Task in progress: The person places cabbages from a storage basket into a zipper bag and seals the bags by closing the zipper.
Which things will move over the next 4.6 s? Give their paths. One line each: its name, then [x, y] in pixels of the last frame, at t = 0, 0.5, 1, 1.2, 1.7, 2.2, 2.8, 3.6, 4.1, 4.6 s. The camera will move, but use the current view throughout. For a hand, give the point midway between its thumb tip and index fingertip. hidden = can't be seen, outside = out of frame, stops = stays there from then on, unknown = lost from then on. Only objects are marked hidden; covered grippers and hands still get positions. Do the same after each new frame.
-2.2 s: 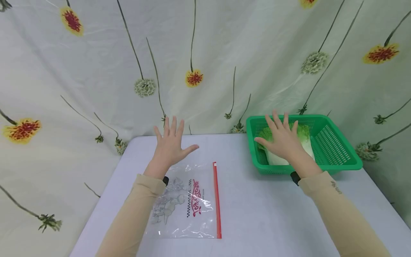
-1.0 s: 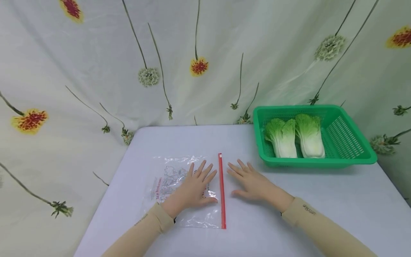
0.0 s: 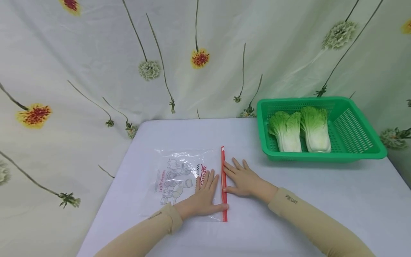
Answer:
clear zipper bag with red seal: [187, 184] [187, 184] [185, 184] [184, 179] [180, 159] [200, 144] [196, 143] [205, 158] [210, 161] [217, 158]
left hand: [216, 189] [212, 188] [207, 191] [203, 177] [189, 166] [180, 156] [169, 149] [172, 158] [186, 150] [189, 150]
right hand: [216, 179] [213, 180] [213, 180] [213, 180] [208, 165] [217, 141] [214, 142] [220, 161] [218, 160] [228, 147]

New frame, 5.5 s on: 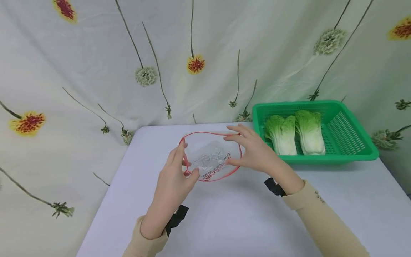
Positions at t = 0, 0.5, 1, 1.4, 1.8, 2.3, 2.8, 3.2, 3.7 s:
clear zipper bag with red seal: [211, 157] [210, 153] [208, 152] [206, 152] [209, 154] [214, 168] [214, 172] [217, 167] [219, 164]
napa cabbage with ruffled leaves: [283, 136] [283, 136] [283, 136] [278, 131] [282, 88] [201, 104] [197, 147] [205, 154] [210, 153]
right hand: [219, 150] [274, 111] [272, 131] [275, 128] [284, 90] [212, 118] [208, 145] [214, 154] [225, 146]

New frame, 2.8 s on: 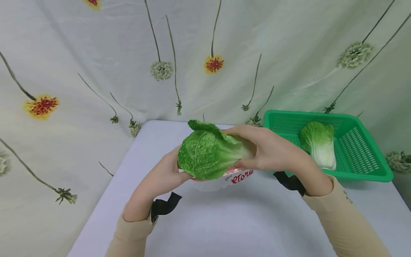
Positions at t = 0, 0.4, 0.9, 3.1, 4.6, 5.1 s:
clear zipper bag with red seal: [225, 177] [227, 171] [230, 169] [229, 158] [234, 169] [233, 171]
napa cabbage with ruffled leaves: [215, 151] [221, 159] [227, 158] [228, 176] [232, 182] [228, 186]
left hand: [192, 158] [188, 150] [190, 151] [178, 134] [195, 151] [196, 152]
right hand: [222, 148] [226, 158] [239, 151] [268, 127] [267, 147] [309, 118]

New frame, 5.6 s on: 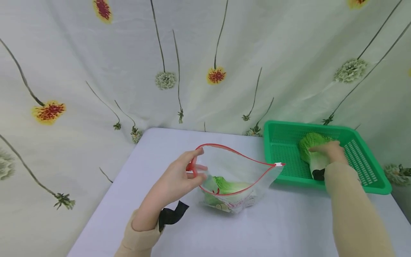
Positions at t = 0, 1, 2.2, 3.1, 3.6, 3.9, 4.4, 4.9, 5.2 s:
clear zipper bag with red seal: [234, 180] [235, 178] [233, 190] [236, 181] [237, 182] [235, 180] [233, 182] [235, 177] [235, 176]
napa cabbage with rounded leaves: [317, 153] hidden [222, 161] [237, 171] [236, 171] [236, 171] [234, 171] [238, 177] [239, 174]
left hand: [197, 162] [198, 160] [195, 159] [195, 157] [194, 158] [187, 159] [185, 168] [185, 153] [177, 150]

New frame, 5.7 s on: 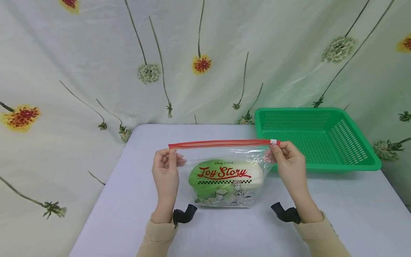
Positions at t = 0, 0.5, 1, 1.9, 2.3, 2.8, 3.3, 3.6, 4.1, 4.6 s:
clear zipper bag with red seal: [225, 174] [225, 178] [226, 181] [225, 186] [224, 189] [223, 187] [227, 187] stops
napa cabbage with ruffled leaves: [222, 191] [223, 196] [223, 199] [230, 207] stops
napa cabbage with rounded leaves: [228, 174] [229, 178] [230, 182] [244, 192] stops
left hand: [167, 150] [170, 153] [169, 154] [234, 155] [262, 154] [259, 156] [224, 155] [183, 155] [168, 160] [182, 174]
right hand: [263, 148] [263, 152] [262, 152] [261, 159] [261, 160] [261, 160] [268, 159] [271, 160] stops

